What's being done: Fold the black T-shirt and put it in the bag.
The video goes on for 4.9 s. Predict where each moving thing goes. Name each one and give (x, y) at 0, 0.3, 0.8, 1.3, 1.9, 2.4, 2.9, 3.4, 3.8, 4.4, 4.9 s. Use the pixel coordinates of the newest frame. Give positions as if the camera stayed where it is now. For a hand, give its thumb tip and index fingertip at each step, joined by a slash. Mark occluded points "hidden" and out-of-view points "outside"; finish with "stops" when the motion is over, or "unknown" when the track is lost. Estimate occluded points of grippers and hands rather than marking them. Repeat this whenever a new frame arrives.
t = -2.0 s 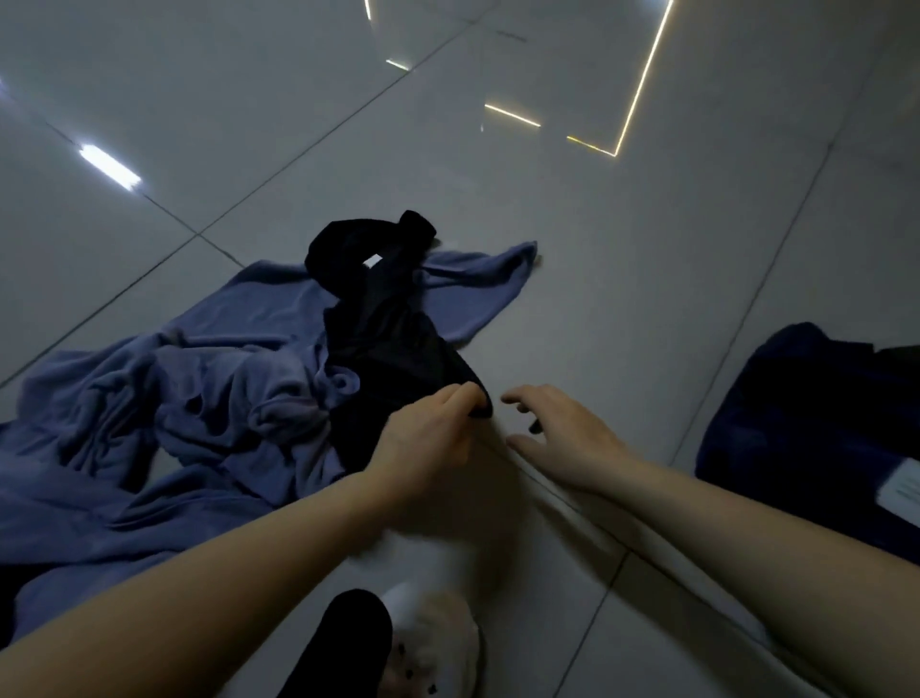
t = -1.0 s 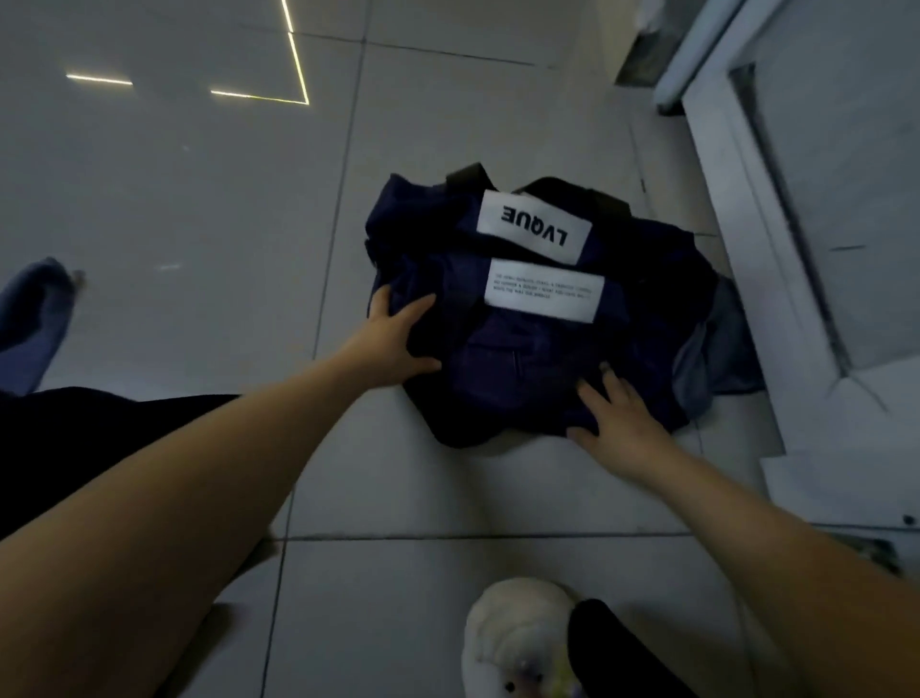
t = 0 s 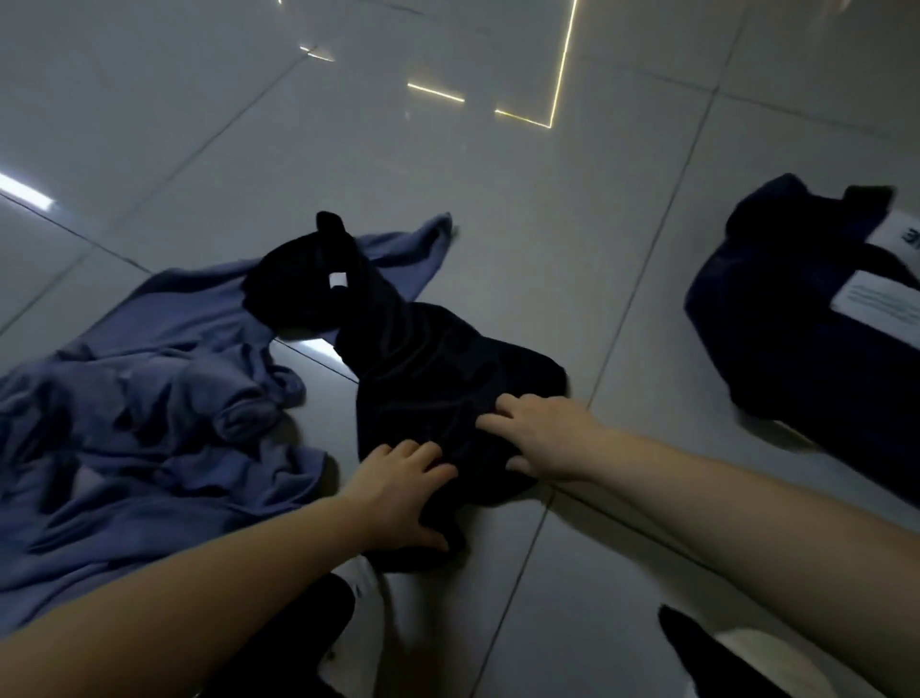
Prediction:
black T-shirt: (424, 374) (424, 379) (512, 476) (518, 490) (484, 438) (789, 510) (563, 461) (494, 380) (505, 415) (601, 414) (704, 311)
left hand: (449, 529)/(460, 458) (428, 477)/(451, 451) (432, 453)/(432, 428) (468, 436)/(459, 432) unknown
right hand: (502, 460)/(475, 413) (500, 441)/(482, 431) (637, 534)/(628, 530) (539, 467)/(548, 460) unknown

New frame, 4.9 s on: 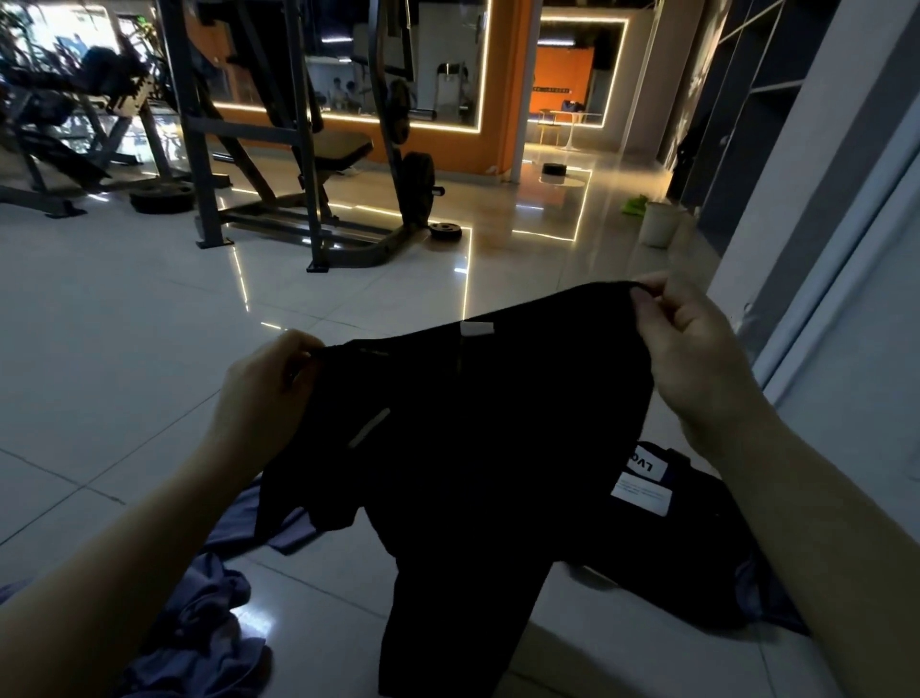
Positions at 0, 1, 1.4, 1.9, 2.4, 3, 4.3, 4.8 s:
black T-shirt: (474, 482) (459, 499) (462, 564) (460, 589) outside (410, 633) (401, 654) (395, 658)
left hand: (312, 365)/(320, 352) (272, 325)/(281, 316) (295, 408)/(308, 399) (87, 233)/(97, 209) outside (325, 461)/(316, 464) (428, 589)/(425, 560) (428, 603)/(422, 573)
right hand: (624, 294)/(605, 309) (598, 331)/(628, 366) (665, 390)/(661, 404) outside/(895, 189) outside (506, 466)/(519, 469) (538, 556)/(548, 543) (506, 563)/(518, 557)

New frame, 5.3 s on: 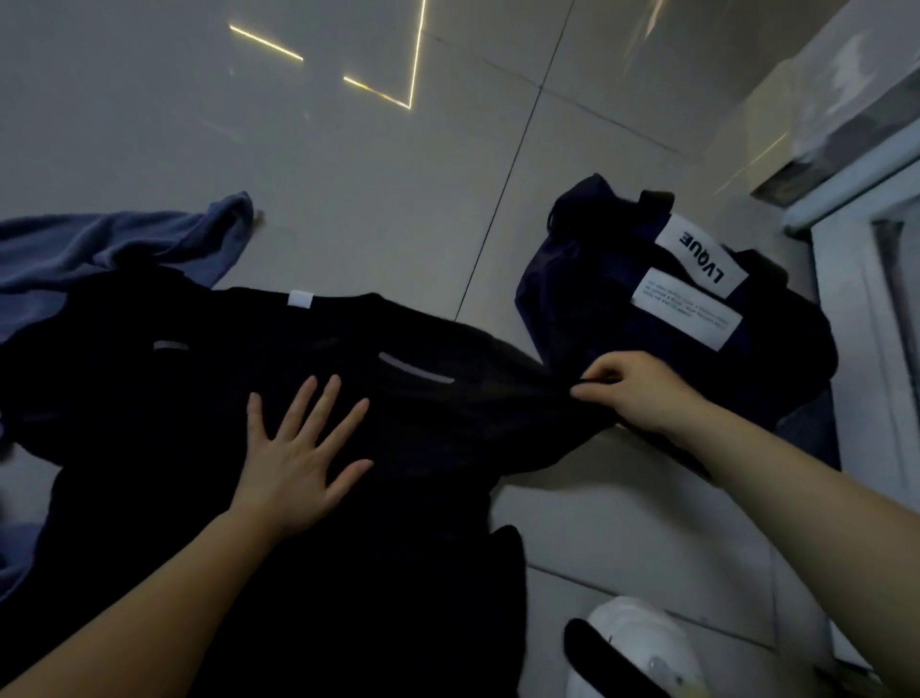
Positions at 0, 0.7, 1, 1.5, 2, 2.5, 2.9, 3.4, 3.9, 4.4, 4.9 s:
black T-shirt: (302, 533) (310, 511) (310, 534) (309, 544) (315, 533) (321, 526) (325, 524) (325, 515) (312, 509) (316, 513) (310, 530)
left hand: (365, 452)/(355, 402) (499, 474)/(490, 389) (269, 460)/(302, 407) (302, 511)/(328, 422) (13, 363)/outside (63, 360)/(49, 368) (77, 353)/(97, 359) outside outside outside outside/(23, 349)
right hand: (566, 396)/(572, 390) (517, 353)/(513, 353) (499, 395)/(487, 366) (444, 476)/(450, 381) (243, 441)/(238, 357) (267, 482)/(272, 378) (280, 486)/(281, 382) (184, 462)/(188, 373) (178, 476)/(163, 392) (127, 466)/(141, 386) (164, 547)/(138, 474)

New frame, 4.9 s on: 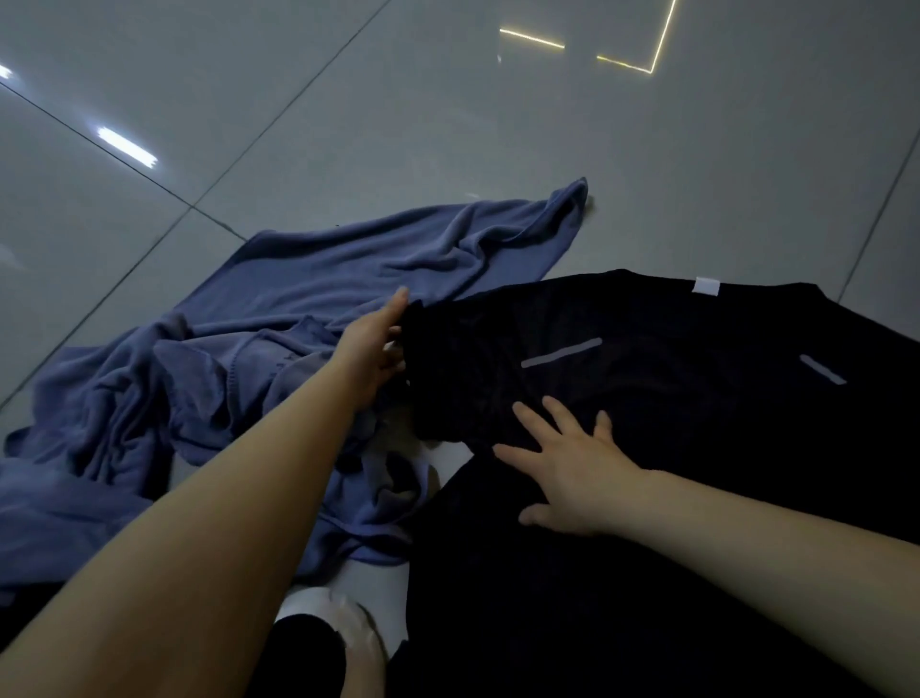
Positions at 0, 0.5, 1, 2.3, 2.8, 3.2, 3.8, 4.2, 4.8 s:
black T-shirt: (654, 540) (663, 517) (663, 512) (659, 507) (653, 534) (654, 516) (662, 467) (685, 447) (693, 480)
left hand: (410, 289)/(419, 317) (400, 307)/(412, 315) (416, 329)/(420, 323) (349, 281)/(345, 296) (593, 363)/(595, 351) (575, 367)/(550, 307) (613, 441)/(602, 375) (572, 415)/(569, 369) (444, 615)/(432, 615)
right hand: (517, 510)/(491, 437) (454, 432)/(490, 390) (475, 432)/(465, 419) (503, 380)/(522, 290) (711, 416)/(707, 342) (773, 461)/(796, 377) (746, 552)/(723, 467) (788, 576)/(769, 502) outside

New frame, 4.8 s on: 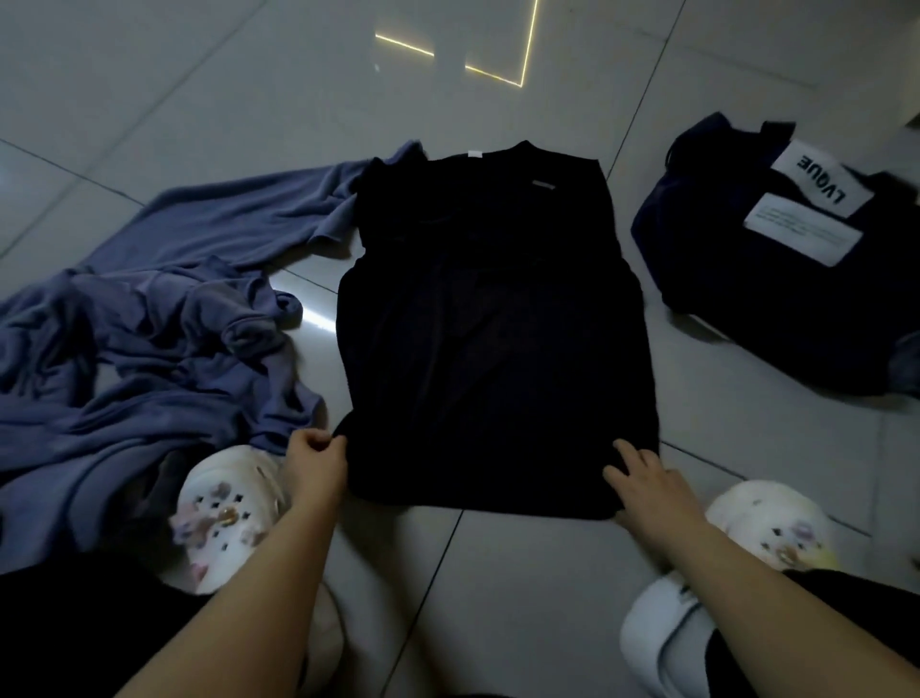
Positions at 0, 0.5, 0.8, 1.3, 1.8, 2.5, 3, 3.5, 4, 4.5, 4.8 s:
black T-shirt: (492, 328) (483, 362) (479, 359) (485, 369) (488, 352) (482, 295) (487, 327) (488, 327) (475, 344) (479, 347) (485, 358)
left hand: (340, 442)/(330, 442) (313, 506)/(304, 491) (415, 512)/(400, 453) (418, 429)/(403, 418) (381, 224)/(339, 217) (366, 82)/(374, 82) (390, 340)/(387, 302) (374, 342)/(371, 338) (348, 441)/(367, 417) (394, 345)/(392, 334) (338, 279)/(311, 265)
right hand: (621, 504)/(603, 468) (623, 513)/(609, 505) (565, 496)/(580, 430) (562, 431)/(572, 402) (595, 227)/(620, 221) (610, 89)/(613, 80) (611, 310)/(599, 303) (602, 305)/(615, 331) (634, 409)/(613, 369) (611, 349)/(612, 328) (614, 248)/(628, 226)

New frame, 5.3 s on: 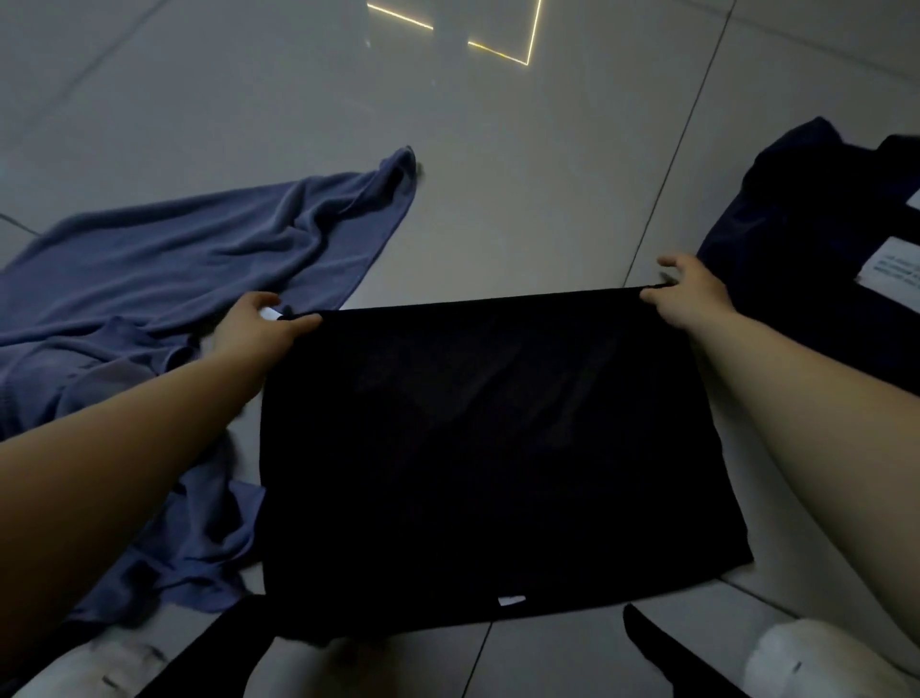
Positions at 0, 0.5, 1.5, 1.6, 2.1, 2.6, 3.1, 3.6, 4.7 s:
black T-shirt: (496, 458) (487, 435) (521, 439) (521, 439) (499, 436) (495, 441) (493, 441) (495, 443) (519, 435)
left hand: (319, 314)/(283, 299) (267, 297)/(276, 291) (270, 431)/(262, 401) (277, 444)/(271, 419) (321, 604)/(301, 577) (283, 630)/(274, 630) (303, 624)/(298, 639) (295, 624)/(288, 657) (264, 321)/(271, 317)
right hand: (645, 292)/(658, 259) (676, 259)/(659, 248) (533, 523)/(517, 447) (460, 548)/(428, 477) (342, 596)/(345, 499) (368, 555)/(358, 499) (348, 589)/(332, 531) (331, 624)/(335, 532) (332, 575)/(356, 581)

